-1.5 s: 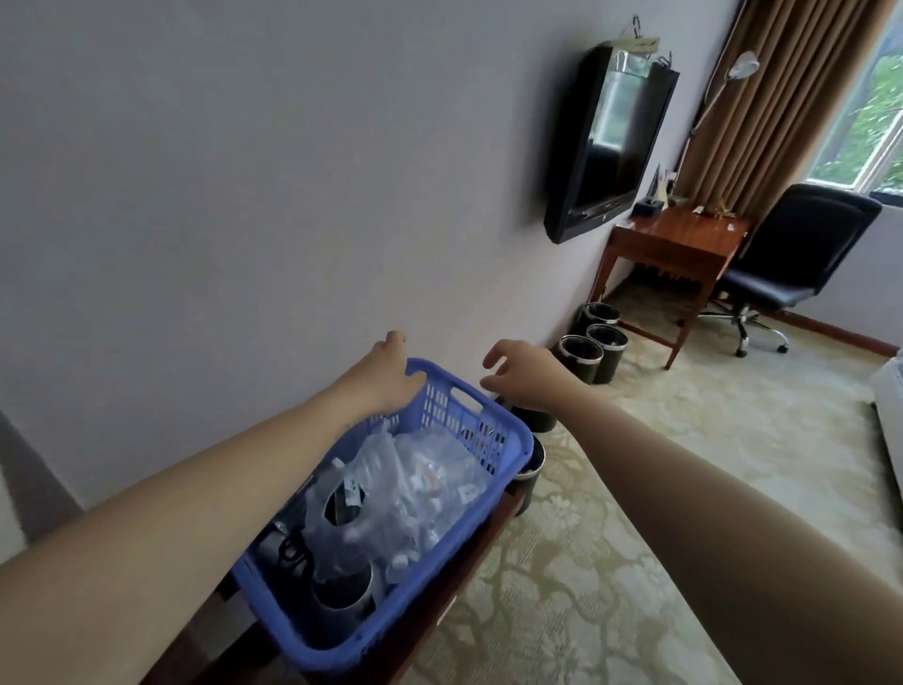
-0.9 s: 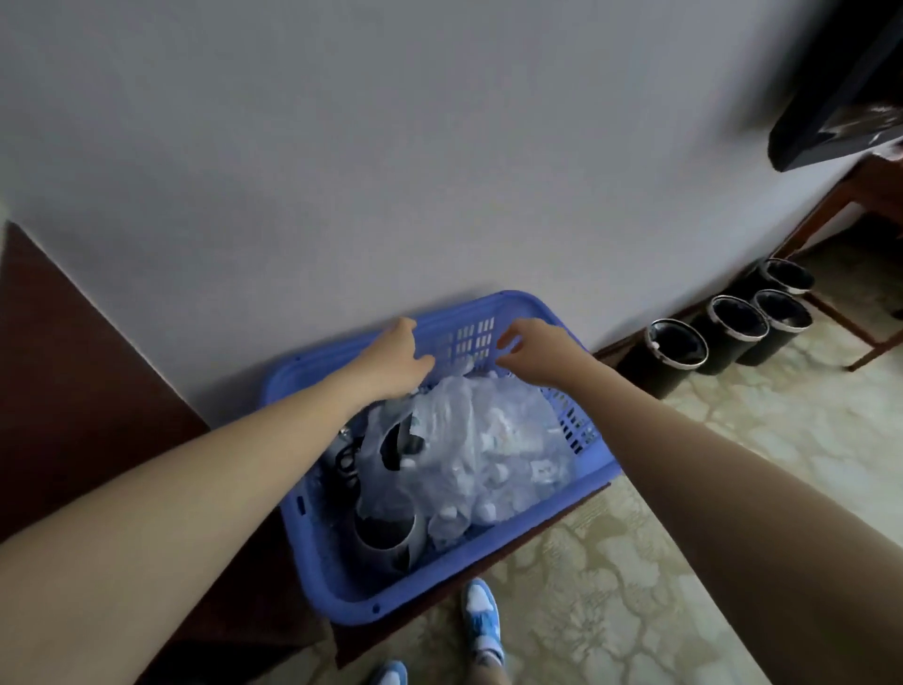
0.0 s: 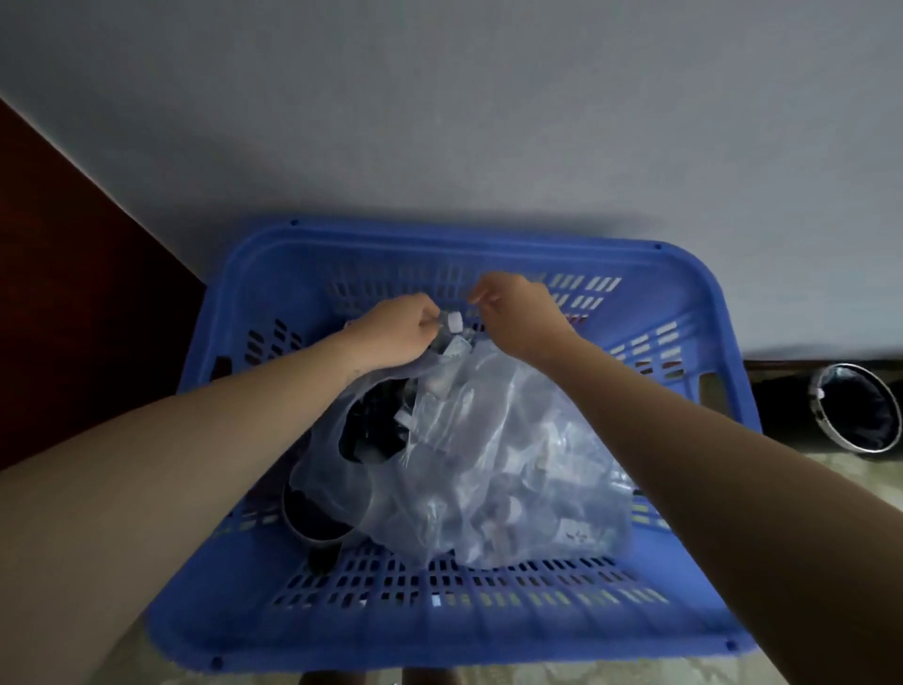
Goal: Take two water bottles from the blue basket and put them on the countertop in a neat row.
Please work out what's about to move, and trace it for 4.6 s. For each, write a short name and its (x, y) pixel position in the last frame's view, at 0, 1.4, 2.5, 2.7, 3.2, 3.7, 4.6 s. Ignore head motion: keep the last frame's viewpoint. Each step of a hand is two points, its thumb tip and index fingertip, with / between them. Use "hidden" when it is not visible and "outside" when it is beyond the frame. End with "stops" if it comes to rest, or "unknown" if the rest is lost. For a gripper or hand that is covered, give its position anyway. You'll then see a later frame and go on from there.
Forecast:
clear water bottle with white cap: hidden (440, 368) (437, 353) (423, 352) (386, 360) (381, 367) (310, 181)
clear water bottle with white cap: hidden hidden hidden hidden hidden (445, 392) (512, 170)
crumpled clear plastic wrap: (473, 459) (472, 473) (450, 473) (447, 468) (441, 454) stops
left hand: (434, 320)/(437, 314) (400, 418)/(404, 367) (418, 368)/(406, 349) (417, 345)/(402, 333) (393, 341)/(379, 334) (402, 366)/(385, 342) (226, 23)/(302, 83)
right hand: (488, 301)/(471, 303) (444, 426)/(445, 385) (439, 421)/(442, 375) (426, 436)/(453, 393) (445, 393)/(466, 351) (448, 412)/(461, 383) (542, 107)/(451, 147)

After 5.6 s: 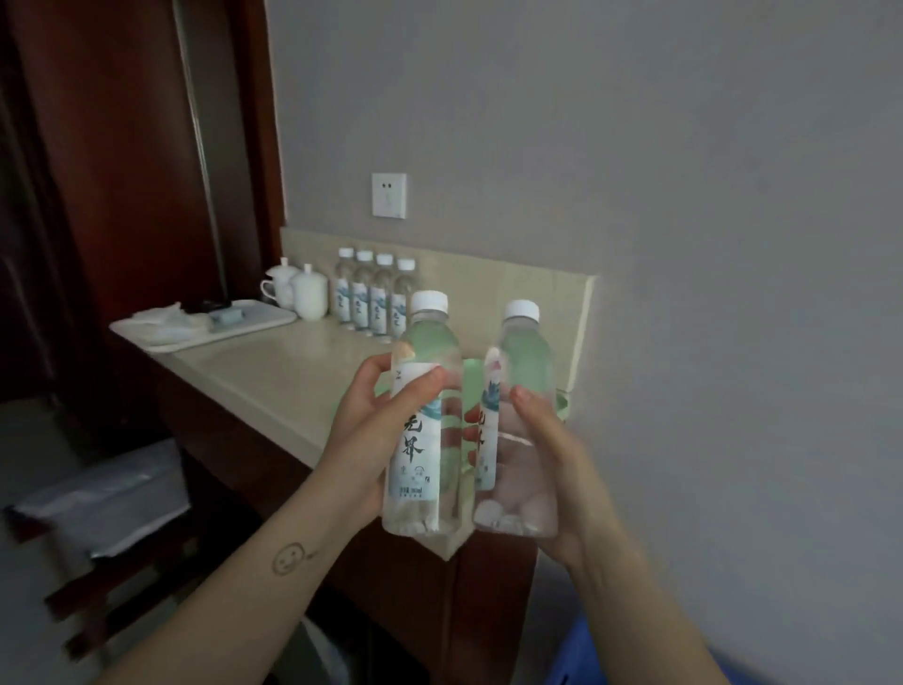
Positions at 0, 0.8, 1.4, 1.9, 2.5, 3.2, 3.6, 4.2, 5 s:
clear water bottle with white cap: (423, 421) outside (72, 359) (145, 325) (176, 301) (260, 303) (300, 301) (307, 285) (329, 297)
clear water bottle with white cap: (516, 424) (125, 433) (158, 360) (209, 331) (215, 306) (285, 309) (318, 304) (337, 297) (343, 301)
left hand: (446, 383)/(427, 365) outside/(40, 369) (81, 324)/(103, 320) (151, 298)/(168, 297) (184, 279)/(208, 278) (274, 287)/(286, 286) (313, 291)/(315, 278) (315, 284)/(323, 265) (326, 317)/(339, 295)
right hand: (505, 390)/(465, 394) (92, 396)/(94, 416) (118, 333)/(138, 351) (177, 308)/(196, 323) (195, 286)/(210, 295) (270, 299)/(292, 292) (297, 302)/(328, 287) (324, 302)/(348, 289) (331, 315)/(350, 301)

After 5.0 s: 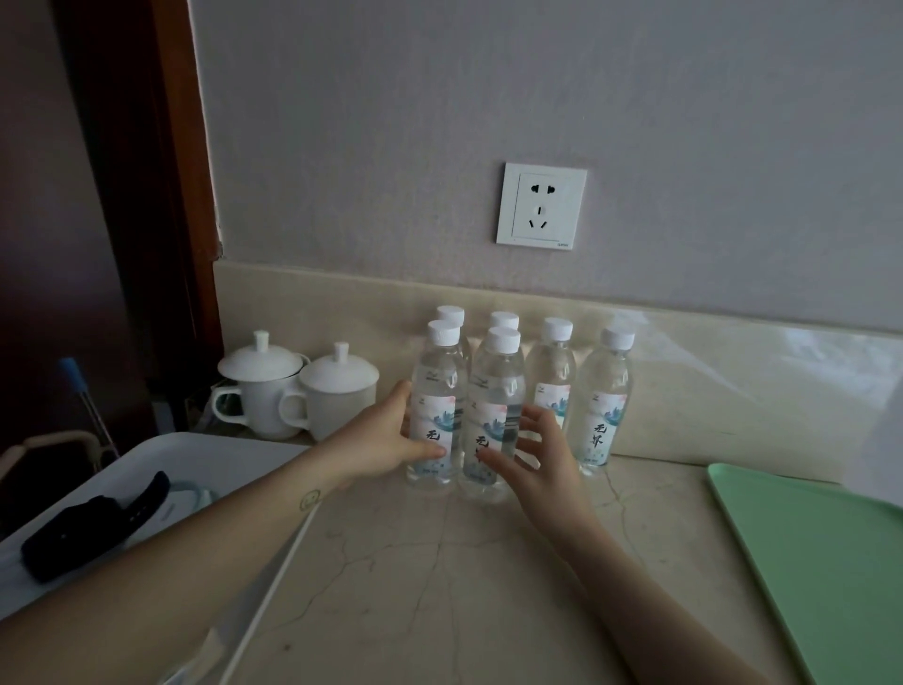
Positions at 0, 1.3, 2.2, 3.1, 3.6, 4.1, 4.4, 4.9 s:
left hand: (443, 451)/(432, 392) (444, 469)/(432, 405) (475, 442)/(403, 334) outside unknown
right hand: (480, 451)/(505, 413) (479, 469)/(501, 431) (488, 459)/(523, 421) outside unknown

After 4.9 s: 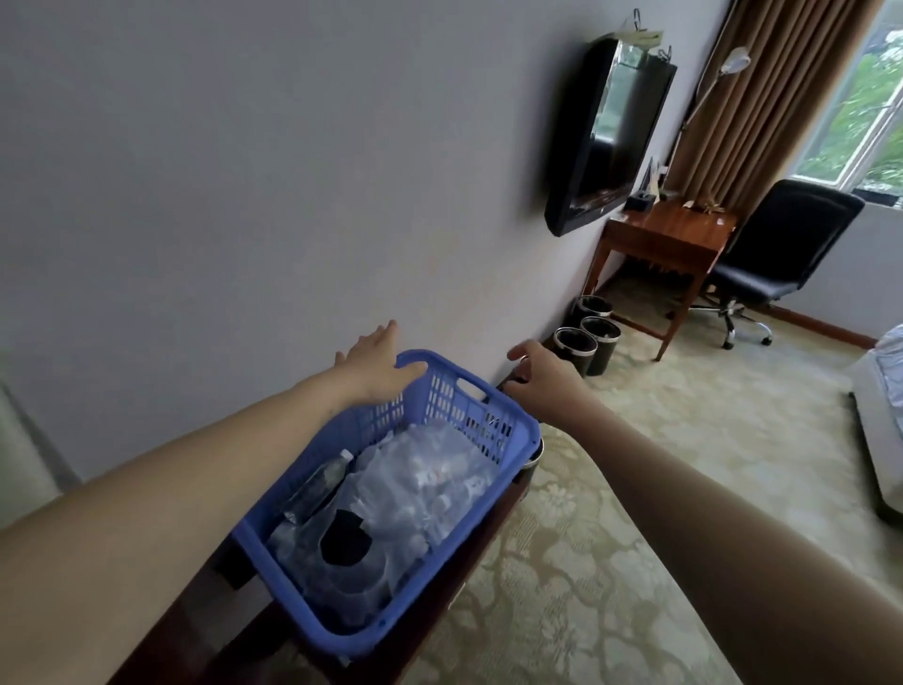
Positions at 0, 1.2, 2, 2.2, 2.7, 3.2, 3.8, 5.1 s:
clear water bottle with white cap: (319, 487) (319, 487) (319, 486) (319, 485) (309, 463) (295, 453) (245, 331) hidden
clear water bottle with white cap: hidden hidden hidden hidden hidden (362, 444) (308, 314) hidden
left hand: (424, 361)/(389, 317) (318, 480)/(295, 479) (318, 506)/(300, 483) (318, 499)/(300, 480) (318, 474)/(297, 466) (307, 455)/(288, 454) (253, 327)/(236, 318) unknown
right hand: (507, 381)/(509, 355) (368, 452)/(360, 456) (378, 524)/(363, 517) (373, 518)/(362, 515) (341, 473)/(330, 475) (359, 452)/(368, 448) (305, 317)/(291, 318) unknown

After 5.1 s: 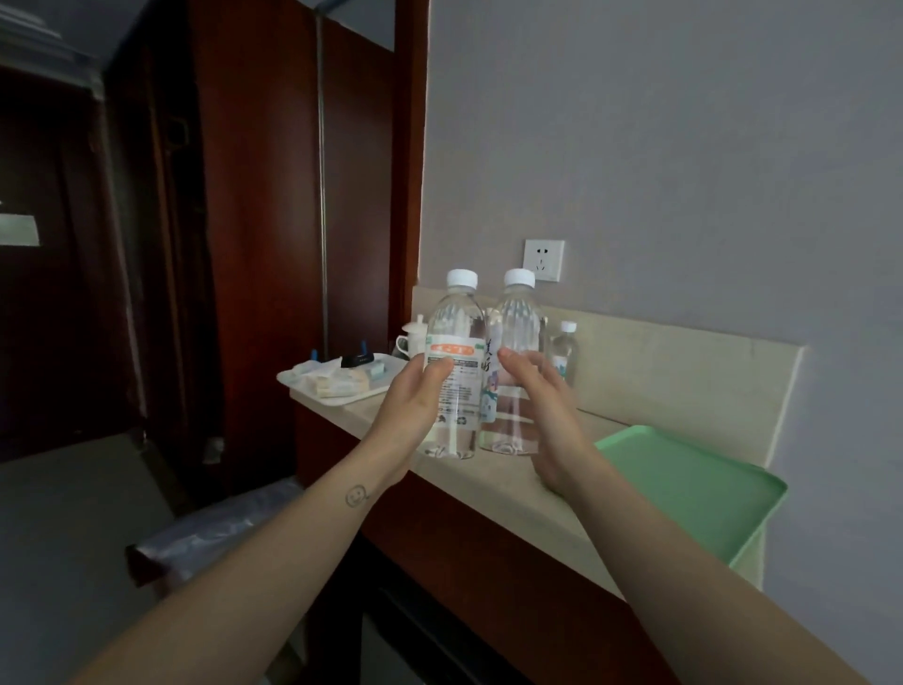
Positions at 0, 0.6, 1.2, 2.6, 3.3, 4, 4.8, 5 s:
clear water bottle with white cap: (454, 367) (464, 334) (459, 340) (515, 369) stops
clear water bottle with white cap: (514, 364) (497, 331) (461, 332) (531, 370) stops
left hand: (450, 356)/(465, 356) (463, 320)/(475, 323) (458, 332)/(467, 332) (515, 371)/(508, 346) (509, 379)/(506, 345) (542, 328)/(526, 331) (530, 336)/(544, 323) (531, 336)/(543, 326)
right hand: (491, 354)/(495, 363) (488, 327)/(498, 333) (467, 332)/(483, 335) (536, 381)/(557, 373) (535, 389)/(565, 386) (541, 391)/(560, 380) stops

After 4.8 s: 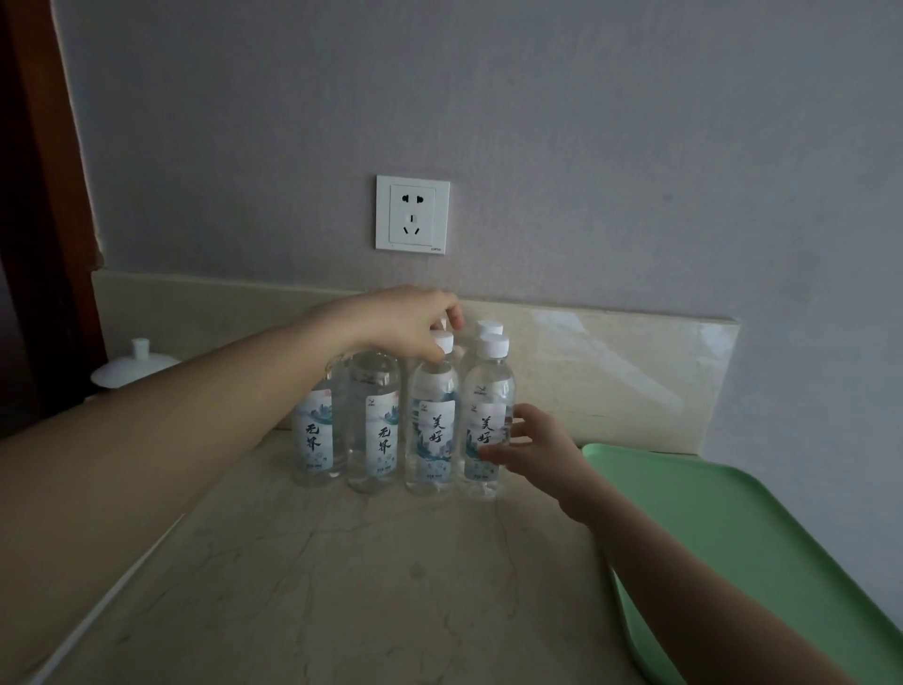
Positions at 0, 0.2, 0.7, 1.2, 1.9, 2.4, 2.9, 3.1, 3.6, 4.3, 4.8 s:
clear water bottle with white cap: (317, 419) (317, 419) (317, 419) (318, 408) (319, 407) (320, 409) (321, 410) (320, 409) (322, 408) (338, 409) (333, 410)
left hand: (447, 362)/(461, 332) (444, 360)/(455, 337) (367, 338)/(266, 264) (322, 450)/(312, 401) (330, 452)/(306, 398) (358, 447)/(312, 377) (358, 449)/(342, 390) (360, 452)/(345, 393) (359, 451)/(351, 397) (375, 452)/(368, 395) (375, 432)/(327, 335)
right hand: (477, 449)/(489, 419) (473, 447)/(484, 419) (475, 411)/(516, 377) (353, 343)/(342, 326) (348, 346)/(350, 328) (492, 357)/(538, 310) (467, 474)/(490, 429) (468, 475)/(501, 408) (453, 469)/(479, 404) (461, 467)/(493, 410) (465, 447)/(518, 372)

